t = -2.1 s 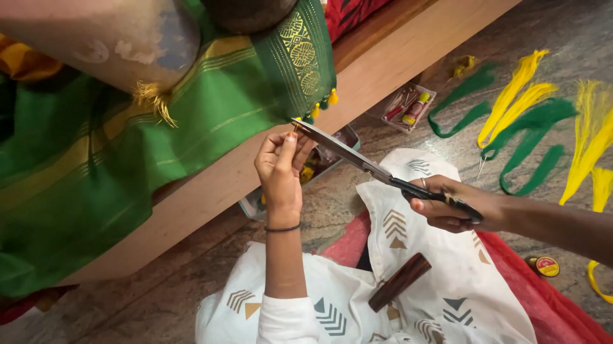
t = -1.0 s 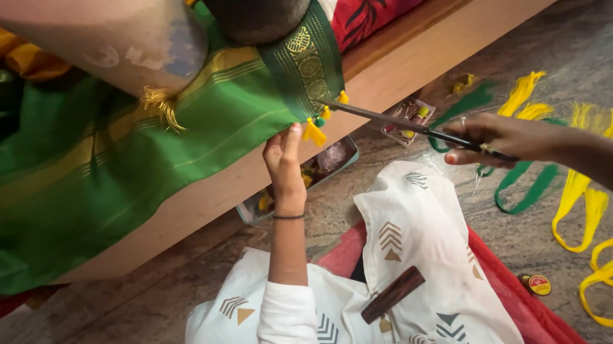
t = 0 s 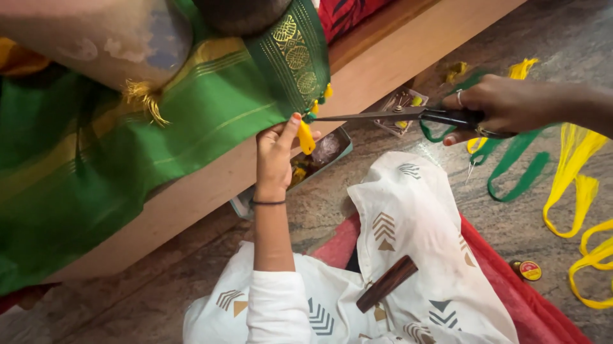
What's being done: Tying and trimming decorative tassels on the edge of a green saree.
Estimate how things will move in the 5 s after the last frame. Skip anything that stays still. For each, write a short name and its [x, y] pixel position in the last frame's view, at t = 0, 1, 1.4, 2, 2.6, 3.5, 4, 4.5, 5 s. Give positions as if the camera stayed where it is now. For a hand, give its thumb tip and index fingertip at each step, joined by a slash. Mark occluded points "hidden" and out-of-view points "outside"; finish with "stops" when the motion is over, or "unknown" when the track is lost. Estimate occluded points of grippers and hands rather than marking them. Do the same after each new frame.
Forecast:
black-handled scissors: [412, 115] [378, 121] [378, 123] [372, 126] [414, 326] hidden hidden hidden hidden
green saree with gold border: [163, 136] [155, 148] [157, 149] [159, 150] [169, 135] [169, 135] [169, 135] [153, 142] [156, 143]
short yellow thread bunch on needle: [306, 139] [303, 163] [303, 160] [298, 158] [293, 167] [390, 212] stops
left hand: [294, 117]/[305, 120] [295, 146]/[308, 145] [293, 146]/[308, 149] [289, 143]/[300, 145] [281, 153]/[291, 149] [293, 173]/[289, 176] [292, 123]/[289, 111] [294, 129]/[293, 126] [296, 127]/[296, 118]
right hand: [445, 149]/[460, 127] [411, 155]/[412, 119] [412, 155]/[412, 121] [408, 155]/[408, 131] [468, 328]/[457, 318] [416, 233]/[422, 242] [372, 150]/[373, 144] [324, 108]/[313, 106] [307, 117]/[305, 91]

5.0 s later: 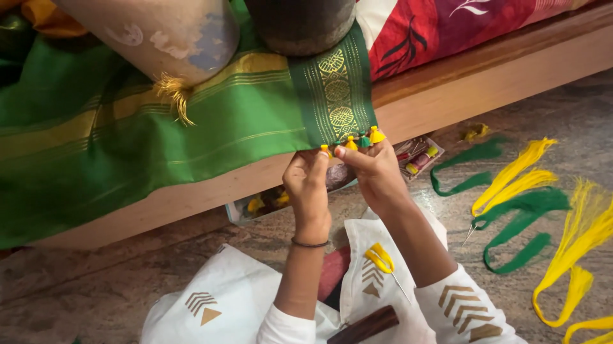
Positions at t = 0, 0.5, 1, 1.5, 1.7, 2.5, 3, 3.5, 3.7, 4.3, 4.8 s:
green saree with gold border: [187, 134] [184, 132] [178, 132] [188, 131] [192, 131] [200, 128] [203, 126] [207, 137] [198, 134] hidden hidden
short yellow thread bunch on needle: [379, 258] [379, 258] [379, 258] [379, 258] [379, 258] [379, 258] [379, 258] [379, 258] [379, 258] [366, 236] outside
left hand: [322, 153]/[325, 145] [319, 155]/[322, 149] [313, 154]/[321, 147] [330, 154]/[330, 150] [330, 153]/[333, 145] [344, 154]/[356, 139] [314, 153]/[343, 140] [325, 153]/[332, 150] [309, 164]/[316, 160] outside outside
right hand: [338, 149]/[343, 123] [340, 165]/[352, 140] [378, 127]/[376, 123] [389, 127]/[388, 125] [390, 128]/[386, 128] [397, 130]/[391, 132] [398, 133]/[393, 124] [399, 137]/[401, 128] [388, 151]/[391, 139] [358, 266]/[371, 274] outside

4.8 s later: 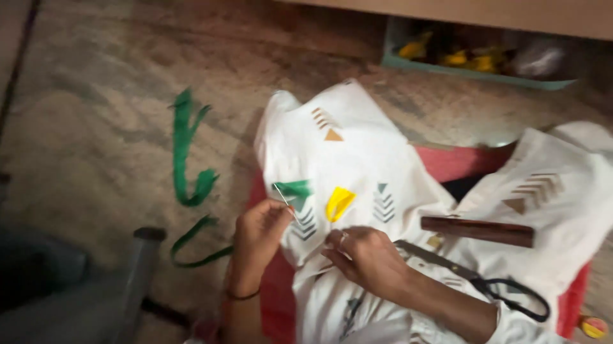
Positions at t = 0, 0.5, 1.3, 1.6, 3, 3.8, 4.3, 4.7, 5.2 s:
short yellow thread bunch on needle: [339, 204] [338, 231] hidden hidden hidden hidden hidden hidden hidden
short green thread bunch on needle: [292, 190] [467, 166] [500, 108] hidden [552, 83] [554, 77] [555, 74] [564, 74] [557, 78]
left hand: [290, 210]/[292, 211] [446, 173]/[449, 181] [551, 38]/[539, 49] [558, 37]/[555, 43] [576, 31]/[577, 37] [580, 27]/[579, 35] [587, 25]/[582, 37] [591, 19]/[575, 36] [583, 33]/[580, 40]
right hand: [327, 254]/[331, 245] [470, 202]/[469, 178] [529, 82]/[526, 75] [542, 68]/[541, 61] [565, 68]/[565, 57] [563, 58]/[565, 41] [570, 59]/[565, 50] [581, 48]/[579, 34] [575, 64]/[571, 51]

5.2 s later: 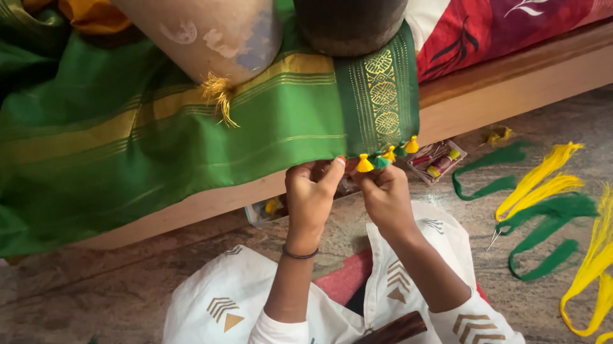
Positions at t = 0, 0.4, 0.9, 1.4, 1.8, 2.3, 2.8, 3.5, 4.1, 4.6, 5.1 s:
left hand: [339, 159]/[341, 163] [336, 160]/[340, 164] [337, 159]/[342, 163] [334, 159]/[339, 160] [335, 158]/[338, 159] [336, 157]/[340, 162] [339, 155]/[337, 156] [336, 156]/[338, 159] [340, 156]/[340, 158] [330, 129]/[337, 134] [335, 134]/[343, 135]
right hand: [354, 171]/[346, 163] [351, 172]/[343, 165] [349, 172]/[342, 165] [344, 172]/[336, 164] [348, 175]/[344, 167] [345, 173]/[340, 166] [341, 173]/[333, 166] [346, 170]/[344, 165] [358, 168]/[383, 151] [343, 167]/[339, 159] [348, 169]/[345, 162]

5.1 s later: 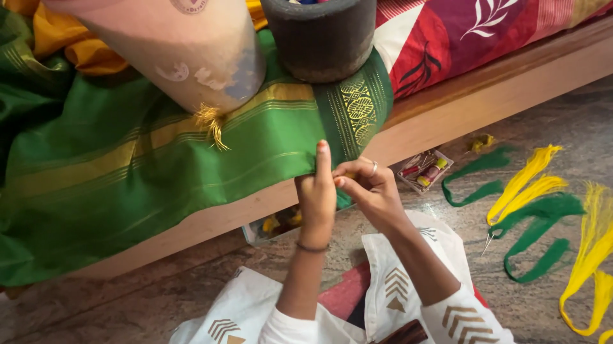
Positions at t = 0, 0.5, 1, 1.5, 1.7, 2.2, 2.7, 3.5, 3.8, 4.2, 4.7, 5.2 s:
short green thread bunch on needle: [343, 199] [364, 195] [352, 196] [348, 201] [351, 196] [343, 190] [345, 192] [340, 148] [346, 154] [344, 189] [335, 186] [340, 194]
left hand: [323, 150]/[331, 150] [354, 172]/[357, 164] [339, 167]/[350, 164] [339, 167]/[350, 164] [339, 167]/[352, 163] [334, 170]/[344, 163] [333, 171]/[342, 165] [329, 174]/[350, 170] [340, 178]/[343, 157] [335, 183]/[322, 189] [332, 182]/[323, 192] [330, 194]/[321, 178]
right hand: [337, 181]/[335, 175] [359, 160]/[363, 159] [348, 146]/[347, 145] [355, 137]/[352, 137] [353, 135]/[354, 134] [350, 137]/[350, 135] [355, 128]/[355, 126] [369, 73]/[370, 75] [374, 78]/[375, 79] [386, 185]/[389, 185] [351, 237]/[343, 227] [340, 184]/[335, 186]

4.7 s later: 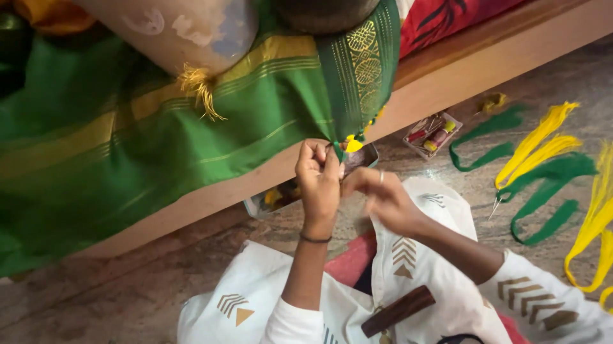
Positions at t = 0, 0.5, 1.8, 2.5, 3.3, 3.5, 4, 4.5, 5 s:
brown comb: [398, 311] [398, 311] [412, 137] [413, 181] [416, 250] [401, 308] stops
green saree with gold border: [201, 134] [205, 129] [207, 128] [206, 125] [211, 125] stops
left hand: [335, 149]/[326, 159] [334, 161]/[324, 146] [332, 135]/[338, 135] [335, 136]/[338, 132] [342, 148]/[349, 152] [344, 157]/[349, 160] [335, 155]/[337, 131] [344, 145]/[347, 146] [338, 152]/[340, 137]
right hand: [357, 204]/[348, 194] [344, 150]/[338, 153] [389, 146]/[376, 132] [398, 177]/[389, 161] [396, 249]/[386, 246] [388, 229]/[374, 208] [344, 153]/[334, 156] [346, 160]/[337, 152] [348, 146]/[341, 149]

